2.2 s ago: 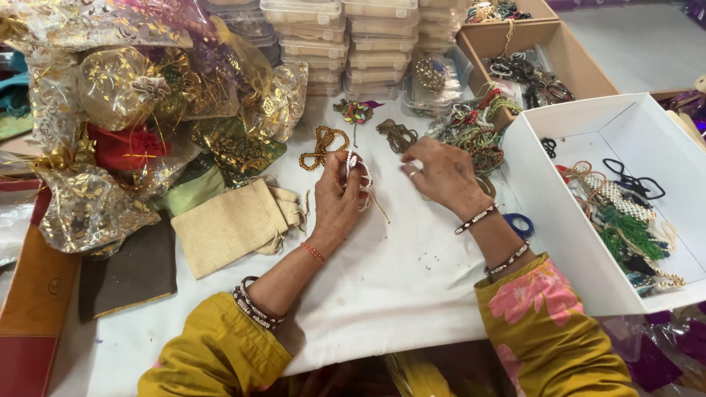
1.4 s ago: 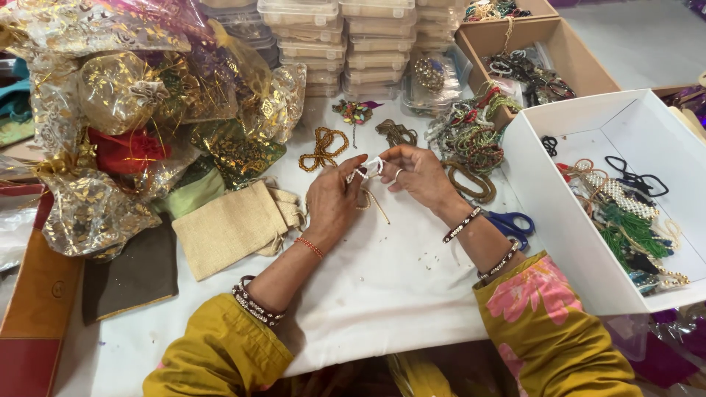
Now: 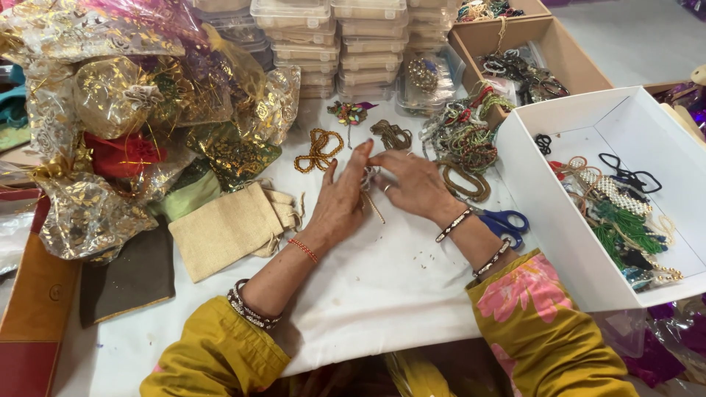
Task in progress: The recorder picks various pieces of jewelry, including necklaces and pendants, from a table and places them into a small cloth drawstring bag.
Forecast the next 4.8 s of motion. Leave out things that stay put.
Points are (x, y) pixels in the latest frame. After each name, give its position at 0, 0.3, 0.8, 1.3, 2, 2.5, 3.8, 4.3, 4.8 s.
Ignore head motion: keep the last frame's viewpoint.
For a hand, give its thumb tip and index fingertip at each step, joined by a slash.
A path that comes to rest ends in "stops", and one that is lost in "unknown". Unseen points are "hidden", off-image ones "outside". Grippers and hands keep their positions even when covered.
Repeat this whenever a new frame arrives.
bronze bead necklace loop: (467, 183) (467, 183) (467, 183) (467, 183) (443, 181) (414, 175) hidden hidden hidden
left hand: (350, 196)/(369, 144) (337, 180)/(352, 144) (339, 177)/(338, 143) (345, 174)/(336, 140) (350, 180)/(352, 154) (377, 188)/(373, 159) (384, 193)/(376, 191) (377, 191)/(377, 185) (387, 201)/(385, 192)
right hand: (377, 181)/(373, 164) (379, 177)/(373, 166) (358, 215)/(361, 207) (604, 88)/(638, 60) (442, 168)/(437, 162) (422, 135)/(416, 126) (547, 110)/(550, 105) (433, 161)/(434, 156) (419, 160)/(412, 157)

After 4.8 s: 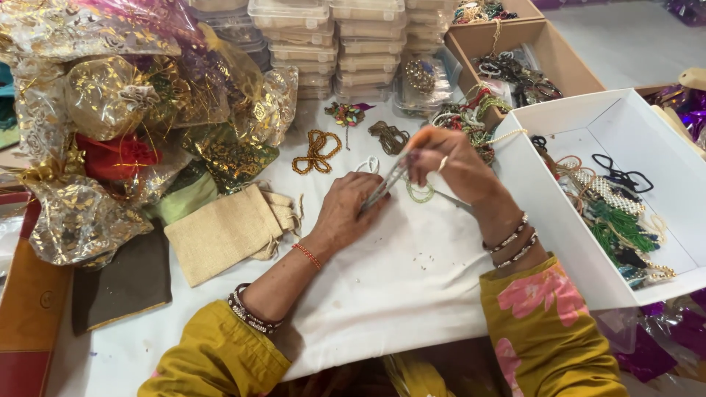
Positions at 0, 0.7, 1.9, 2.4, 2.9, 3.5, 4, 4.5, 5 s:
pale green bead strand: (419, 189) (419, 189) (408, 172) (402, 168) stops
blue-grey bead strand: (388, 182) (385, 177) (383, 200) (391, 208) (389, 202) (407, 204) stops
yellow-green bead strand: hidden hidden hidden hidden hidden hidden hidden (396, 174) (415, 146)
left hand: (383, 202)/(382, 194) (374, 182)/(374, 171) (381, 196)/(384, 183) (378, 203)/(387, 186) (365, 183)/(370, 166) (366, 184)/(372, 167) (368, 187)/(372, 169) (395, 204)/(384, 158) (383, 188)/(381, 187)
right hand: (415, 161)/(408, 158) (403, 158)/(398, 152) (416, 164)/(409, 156) (449, 189)/(453, 182) (386, 213)/(382, 202) (462, 133)/(461, 125) (428, 150)/(430, 144) (405, 170)/(400, 168) (459, 108)/(454, 108)

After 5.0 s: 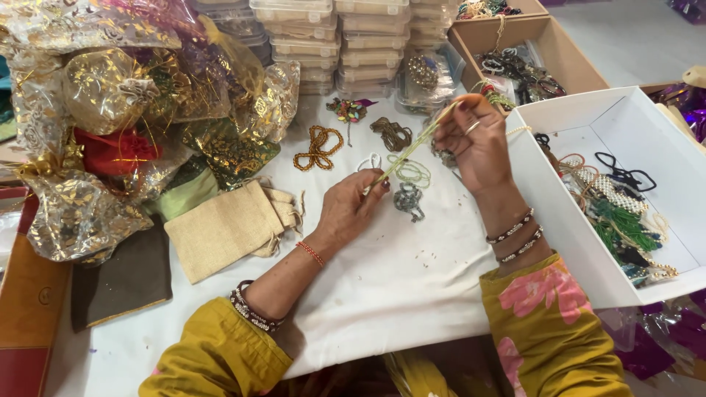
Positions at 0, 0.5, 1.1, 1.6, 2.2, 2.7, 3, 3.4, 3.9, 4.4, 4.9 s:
pale green bead strand: (409, 171) (409, 171) (409, 171) (409, 171) (414, 158) (416, 150) (429, 163) (425, 168) stops
yellow-green bead strand: (417, 143) (417, 142) (382, 191) (383, 198) (382, 199) (386, 193) (401, 204) (403, 205) (404, 203) (396, 206) (396, 206)
brown and white bead strand: hidden hidden hidden hidden hidden hidden hidden hidden hidden (431, 135) (397, 179)
left hand: (384, 186)/(382, 185) (371, 170)/(371, 168) (379, 180)/(380, 170) (378, 192)/(380, 184) (376, 193)/(380, 184) (387, 199)/(393, 187) (384, 202)/(394, 187) (398, 224)/(404, 213) (391, 217)/(399, 206) (391, 198)/(394, 167) (395, 206)/(395, 198)
right hand: (462, 106)/(457, 105) (457, 108)/(456, 104) (387, 172)/(387, 165) (402, 181)/(396, 174) (404, 205)/(403, 193) (402, 195)/(394, 174) (432, 144)/(430, 138) (449, 134)/(445, 128) (449, 128)/(446, 124) (449, 119)/(440, 115) (418, 163)/(406, 154)

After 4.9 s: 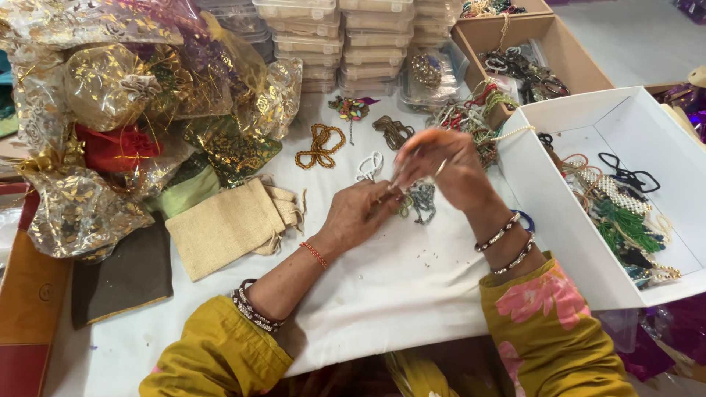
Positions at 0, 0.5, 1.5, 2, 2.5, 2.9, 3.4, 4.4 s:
brown and white bead strand: (399, 176) (418, 150) (418, 141) (380, 189) (370, 198) (370, 199) (363, 187) (381, 185)
left hand: (397, 204)/(397, 196) (379, 184)/(382, 178) (377, 177)/(380, 153) (358, 163)/(397, 181) (366, 164)/(383, 185) (371, 167)/(382, 192) (353, 164)/(366, 179) (372, 187)/(384, 174)
right hand: (421, 161)/(409, 152) (496, 100)/(486, 94) (430, 131)/(428, 119) (393, 171)/(390, 151) (413, 146)/(407, 139) (420, 177)/(420, 170) (392, 206)/(365, 177) (382, 202)/(369, 172)

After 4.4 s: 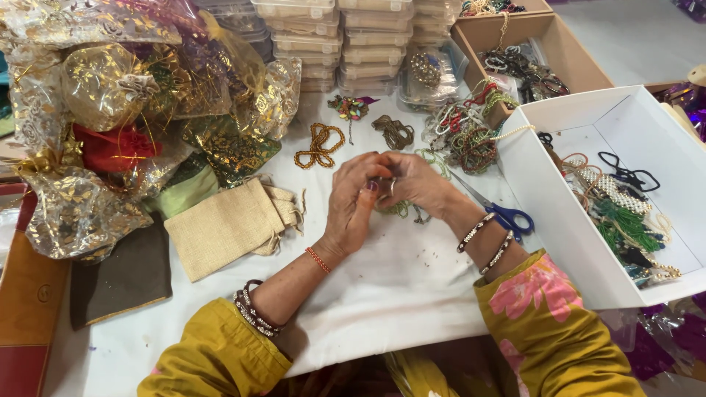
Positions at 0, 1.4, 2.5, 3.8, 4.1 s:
brown and white bead strand: (381, 185) (399, 175) stops
dark red bead strand: hidden hidden (454, 128) (366, 178) (361, 177)
left hand: (371, 188)/(383, 174) (368, 177)/(374, 165) (376, 180)/(380, 167) (356, 163)/(376, 165) (362, 164)/(375, 166)
right hand: (382, 202)/(368, 173) (479, 134)/(470, 130) (459, 112)/(459, 109) (379, 165)/(383, 160) (375, 177)/(374, 168)

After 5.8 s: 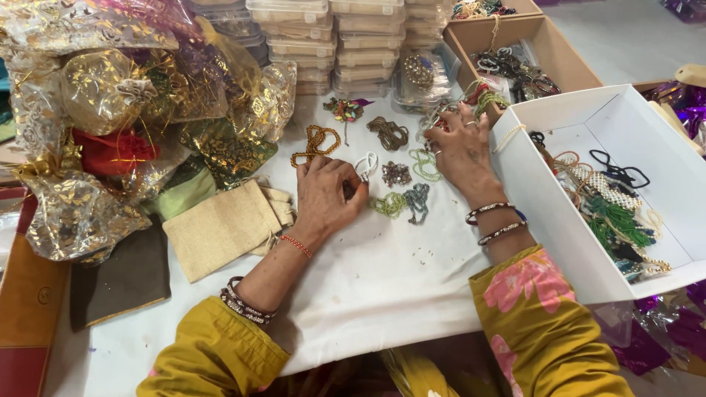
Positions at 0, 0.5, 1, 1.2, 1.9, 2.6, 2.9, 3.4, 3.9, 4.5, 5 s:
dark and silver bead strand: hidden (432, 124) (369, 179) (364, 173) (360, 142) (362, 168) (352, 151) (351, 136) (359, 164) (361, 194) (346, 185)
left hand: (361, 190)/(354, 190) (363, 183)/(361, 173) (375, 186)/(376, 178) (366, 181)/(370, 181) (293, 140)/(307, 139) (360, 165)/(368, 168) (314, 140)/(327, 147) (286, 133)/(299, 135) (317, 145)/(346, 141) (342, 161)/(375, 168) (332, 154)/(357, 170)
right hand: (433, 148)/(427, 139) (442, 113)/(438, 104) (388, 175)/(371, 169) (372, 176)/(365, 168) (437, 128)/(435, 123) (365, 189)/(361, 153) (386, 163)/(383, 155) (418, 139)/(416, 132) (398, 148)/(396, 136) (372, 171)/(371, 157) (366, 186)/(359, 151)

